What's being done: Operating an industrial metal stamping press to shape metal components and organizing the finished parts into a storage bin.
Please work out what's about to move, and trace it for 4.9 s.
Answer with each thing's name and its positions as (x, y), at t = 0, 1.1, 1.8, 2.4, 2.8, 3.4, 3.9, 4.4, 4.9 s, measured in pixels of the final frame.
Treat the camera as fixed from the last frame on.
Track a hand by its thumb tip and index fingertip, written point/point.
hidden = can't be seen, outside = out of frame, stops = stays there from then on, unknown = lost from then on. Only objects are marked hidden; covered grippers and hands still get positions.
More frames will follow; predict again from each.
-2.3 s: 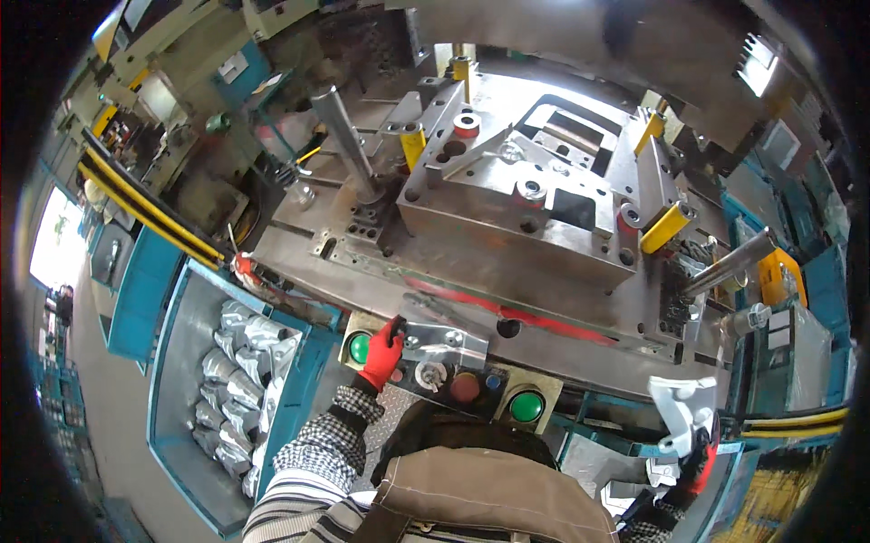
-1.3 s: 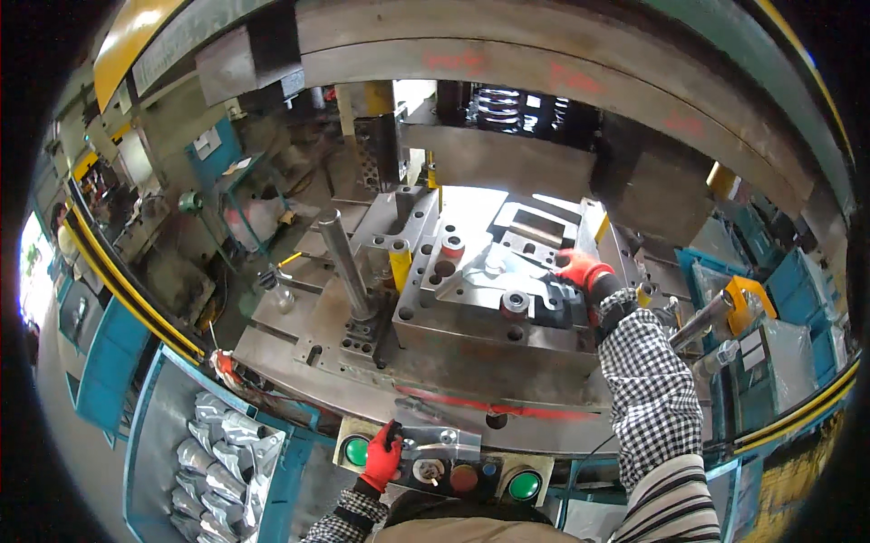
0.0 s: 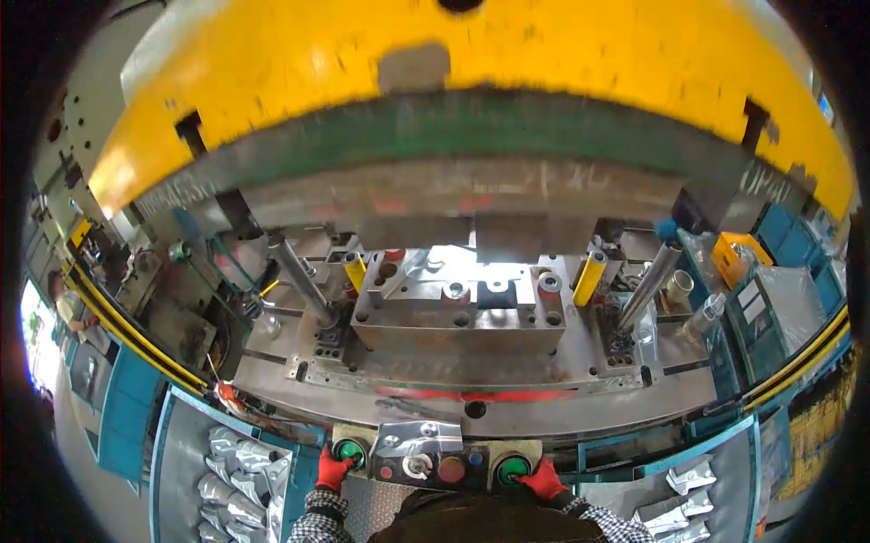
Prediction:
stamped sheet metal bracket: (455, 270) (460, 268) (435, 277) (437, 428) (421, 433) stops
stamped sheet metal bracket: (647, 339) (647, 339) (647, 339) (658, 337) (662, 387) (491, 283) (459, 266) stops
left hand: (356, 455)/(336, 433) (420, 260)/(409, 240) (373, 288)/(370, 264) (404, 434)/(396, 420) (386, 439)/(368, 420) (381, 429)/(373, 420) (384, 429)/(377, 422) (351, 435)/(328, 419) (355, 457)/(336, 435)
right hand: (512, 479)/(527, 451) (532, 469)/(537, 454) (653, 377)/(673, 369) (673, 340)/(681, 338) (691, 422)/(690, 411) (574, 286)/(561, 280) (513, 260)/(509, 261) (540, 419)/(537, 387) (513, 469)/(526, 443)

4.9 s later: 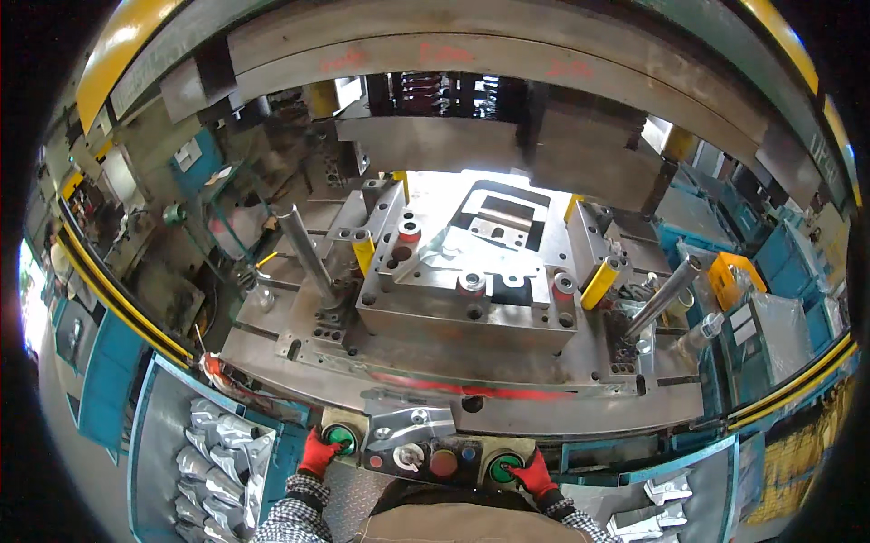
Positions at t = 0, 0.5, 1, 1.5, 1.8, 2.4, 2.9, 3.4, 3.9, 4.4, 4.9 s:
stamped sheet metal bracket: (473, 259) (473, 259) (473, 259) (473, 259) (483, 255) (415, 378) (413, 423) stops
stamped sheet metal bracket: (647, 346) (647, 346) (647, 346) (647, 346) (647, 346) (647, 346) (643, 339) (664, 338) (659, 440) (514, 260) (481, 258)
left hand: (342, 442)/(323, 418) (344, 439)/(325, 416) (344, 438)/(329, 419) (415, 286)/(408, 263) (456, 227)/(449, 211) (351, 365)/(353, 347) (373, 432)/(359, 418) (382, 415)/(366, 401) (372, 420)/(365, 405) (382, 417)/(372, 401) (327, 424)/(314, 407)
right hand: (504, 467)/(519, 441) (507, 467)/(523, 442) (505, 469)/(524, 443) (520, 464)/(528, 443) (588, 470)/(596, 462) (643, 377)/(651, 374) (641, 353)/(646, 350) (664, 350)/(666, 352) (673, 461)/(672, 450) (572, 263)/(560, 265) (522, 262)/(530, 242)

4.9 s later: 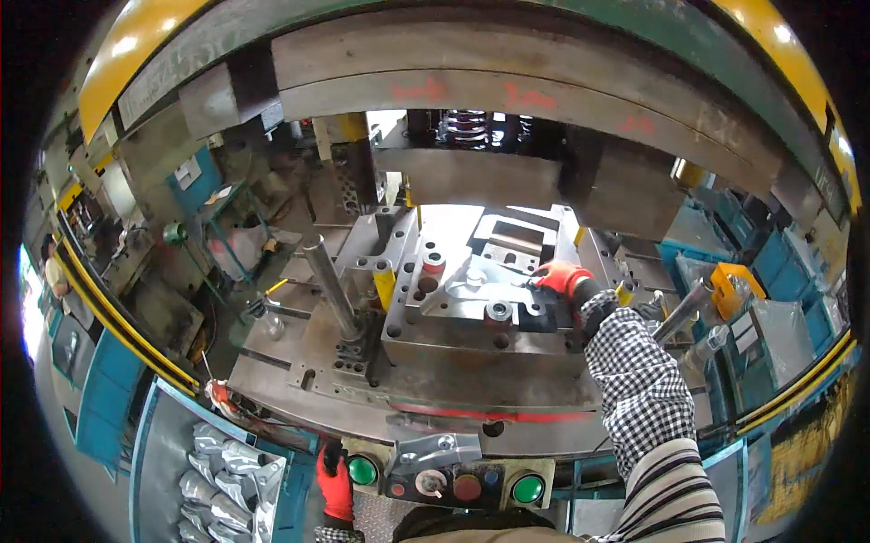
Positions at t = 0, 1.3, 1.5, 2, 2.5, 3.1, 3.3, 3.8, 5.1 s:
stamped sheet metal bracket: (489, 285) (482, 286) (481, 285) (478, 285) (476, 285) (445, 323) (417, 403) (442, 443) (439, 447)
stamped sheet metal bracket: hidden (656, 359) (656, 359) (656, 359) (656, 359) (656, 359) (656, 359) (661, 363) (488, 283)
left hand: (342, 457)/(327, 441) (351, 473)/(331, 454) (355, 473)/(336, 452) (350, 472)/(342, 457) (456, 262)/(446, 244) (400, 324)/(397, 305) (369, 413)/(365, 399) (406, 451)/(394, 440) (402, 451)/(388, 434)
right hand: (531, 287)/(537, 268) (520, 490)/(551, 460) (520, 491)/(550, 459) (518, 490)/(545, 461) (559, 469)/(567, 457) (659, 383)/(667, 380) (644, 378)/(647, 378) (675, 382)/(674, 376) (541, 283)/(536, 275)

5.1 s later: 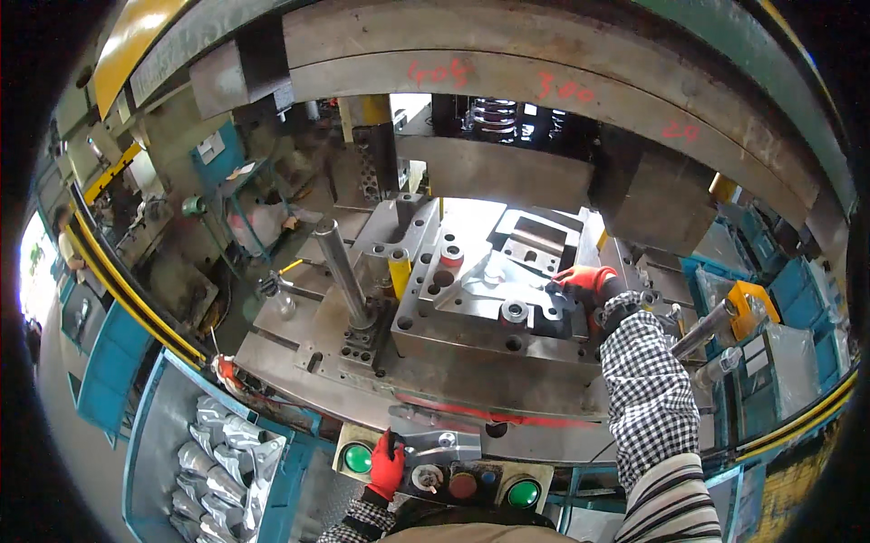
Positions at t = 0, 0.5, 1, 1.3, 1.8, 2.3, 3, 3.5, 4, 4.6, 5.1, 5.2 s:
stamped sheet metal bracket: (506, 282) (520, 290) (520, 290) (520, 290) (520, 290) (520, 290) (515, 288) (466, 467) (438, 445) stops
stamped sheet metal bracket: hidden (669, 380) (669, 380) (669, 380) (669, 380) (669, 380) (669, 380) (665, 373) (675, 391) (596, 373) (522, 284) (514, 289)
left hand: (402, 444)/(390, 425) (354, 453)/(328, 424) (353, 463)/(329, 435) (352, 464)/(331, 436) (355, 462)/(337, 434) (437, 326)/(428, 301) (459, 264)/(457, 244) (421, 464)/(418, 449) (393, 451)/(368, 435) (396, 447)/(383, 427) stops
right hand: (560, 287)/(555, 279) (554, 493)/(557, 465) (517, 498)/(537, 472) (517, 496)/(533, 472) (517, 496)/(536, 470) (529, 491)/(541, 470) (651, 439)/(662, 431) (654, 389)/(656, 390) (688, 406)/(687, 401) (647, 390)/(642, 369) (570, 293)/(556, 284) (565, 295)/(553, 287)

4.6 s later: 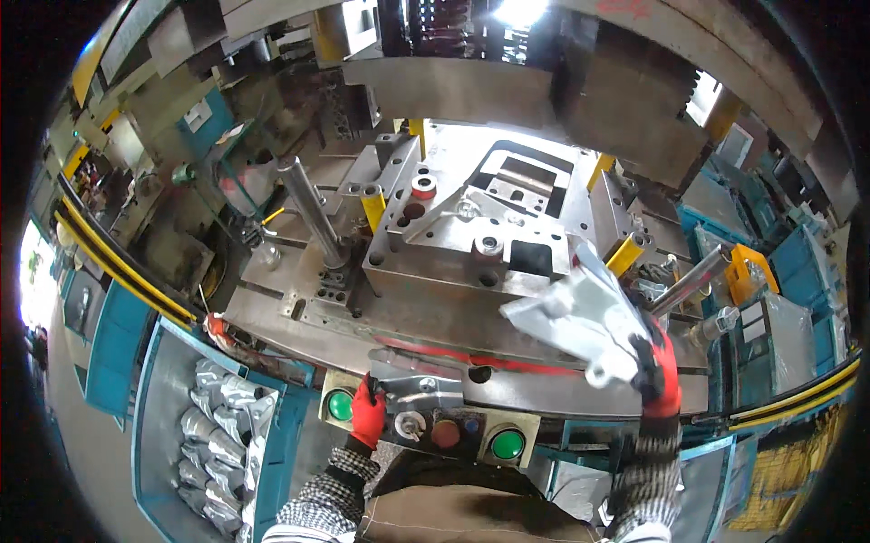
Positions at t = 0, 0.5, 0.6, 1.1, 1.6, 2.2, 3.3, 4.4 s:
stamped sheet metal bracket: (582, 316) (508, 221) (499, 226) (493, 223) (493, 223) (493, 223) (496, 223) (438, 390)
left hand: (381, 392)/(368, 372) (383, 395)/(369, 373) (384, 395)/(371, 373) (341, 391)/(321, 362) (336, 410)/(322, 386) (340, 407)/(325, 386) (458, 197)/(451, 176) (390, 400)/(383, 383)
right hand: (639, 342)/(636, 318) (559, 232)/(545, 223) (554, 234)/(542, 226) (541, 422)/(544, 389) (501, 445)/(523, 425) (505, 444)/(520, 425) (571, 432)/(576, 427) (668, 339)/(670, 342)

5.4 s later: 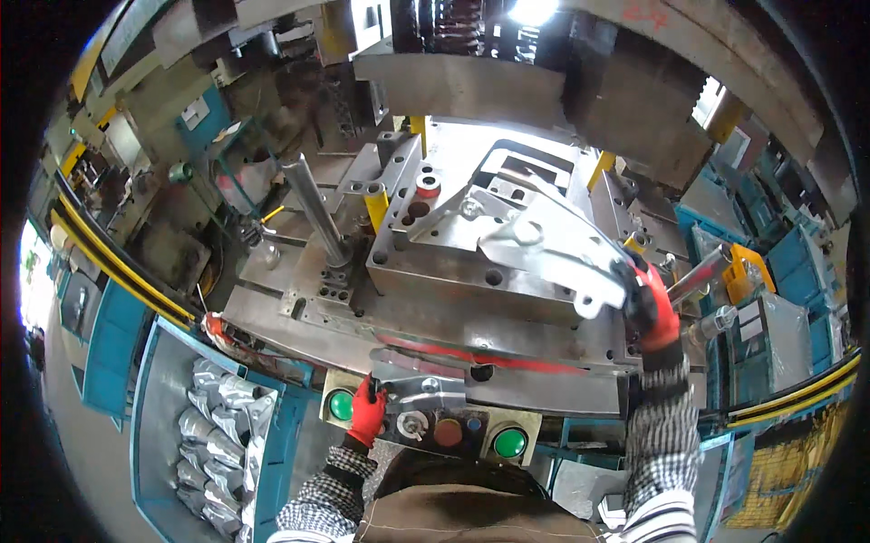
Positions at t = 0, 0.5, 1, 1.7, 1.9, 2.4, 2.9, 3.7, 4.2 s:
stamped sheet metal bracket: (557, 254) (504, 220) (511, 222) (511, 222) (511, 222) (511, 222) (511, 222) (509, 217) (452, 402)
left hand: (381, 390)/(372, 370) (387, 390)/(376, 371) (345, 396)/(320, 374) (342, 409)/(322, 385) (346, 407)/(327, 381) (344, 406)/(322, 383) (399, 299)/(394, 276) (430, 206)/(429, 184) (414, 395)/(409, 380)
right hand: (629, 284)/(619, 270) (554, 227)/(547, 219) (549, 427)/(544, 396) (507, 447)/(541, 414) (509, 446)/(541, 416) (508, 446)/(534, 415) (519, 441)/(537, 415) (652, 374)/(659, 369) (669, 343)/(670, 347)

